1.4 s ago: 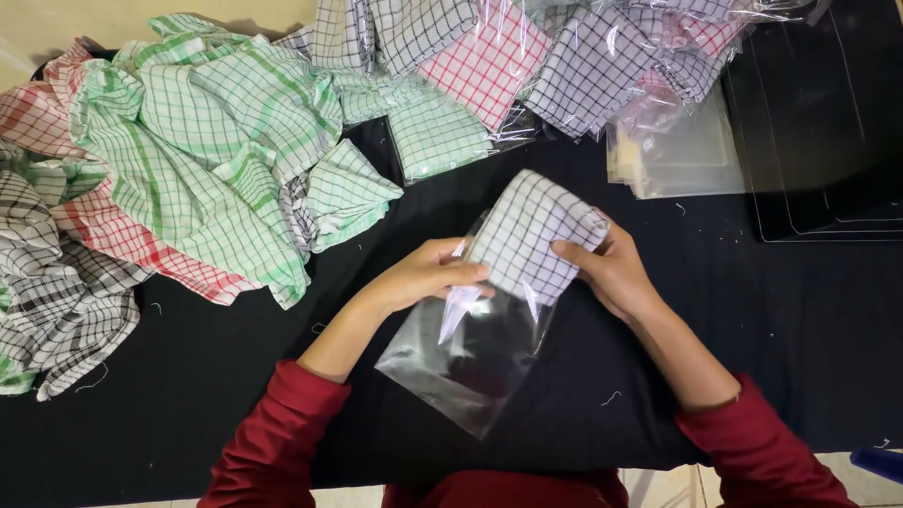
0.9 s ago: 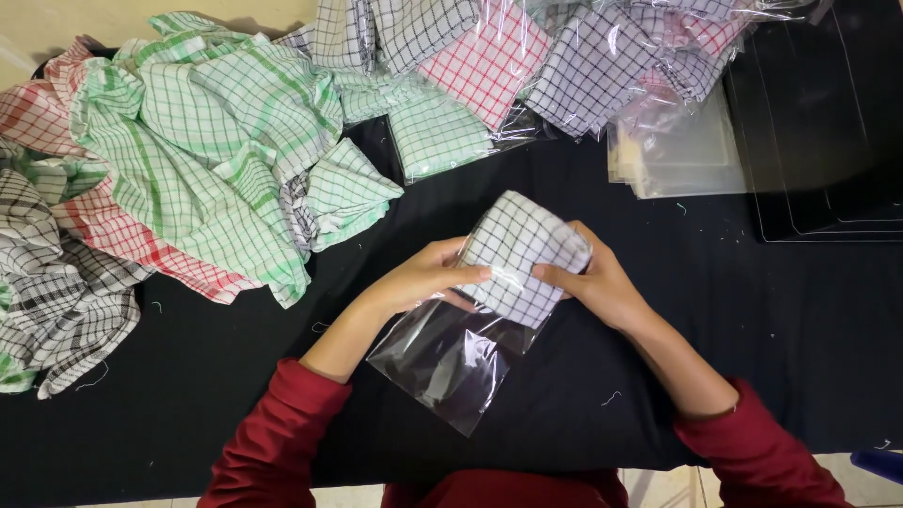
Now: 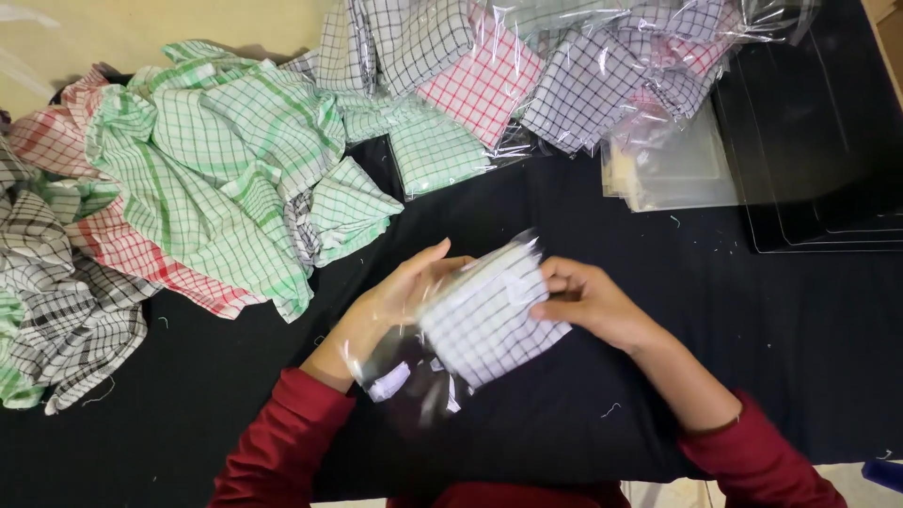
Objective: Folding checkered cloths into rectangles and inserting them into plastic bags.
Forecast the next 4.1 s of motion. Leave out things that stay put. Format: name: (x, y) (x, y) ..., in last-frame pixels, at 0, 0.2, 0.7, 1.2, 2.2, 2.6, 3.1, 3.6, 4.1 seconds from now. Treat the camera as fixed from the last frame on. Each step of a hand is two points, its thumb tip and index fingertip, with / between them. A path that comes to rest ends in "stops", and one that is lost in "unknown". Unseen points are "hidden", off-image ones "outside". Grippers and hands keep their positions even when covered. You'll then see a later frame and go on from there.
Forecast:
folded black-and-white checkered cloth in a clear plastic bag: (483, 319) (522, 237) (504, 234) (500, 267) (528, 271) (525, 303) (514, 302) (518, 302) (610, 120)
left hand: (449, 250)/(488, 269) (476, 287)/(494, 223) (503, 268)/(496, 244) (514, 309)/(530, 278) (503, 281)/(497, 231) (492, 265)/(495, 254) (510, 308)/(504, 246) (511, 309)/(504, 250) (497, 292)/(483, 240)
right hand: (530, 312)/(526, 288) (562, 267)/(557, 236) (533, 269)/(537, 239) (528, 286)/(525, 263) (587, 285)/(575, 240) (581, 257)/(594, 224) (510, 293)/(518, 243) (550, 276)/(559, 273) (674, 105)/(682, 66)

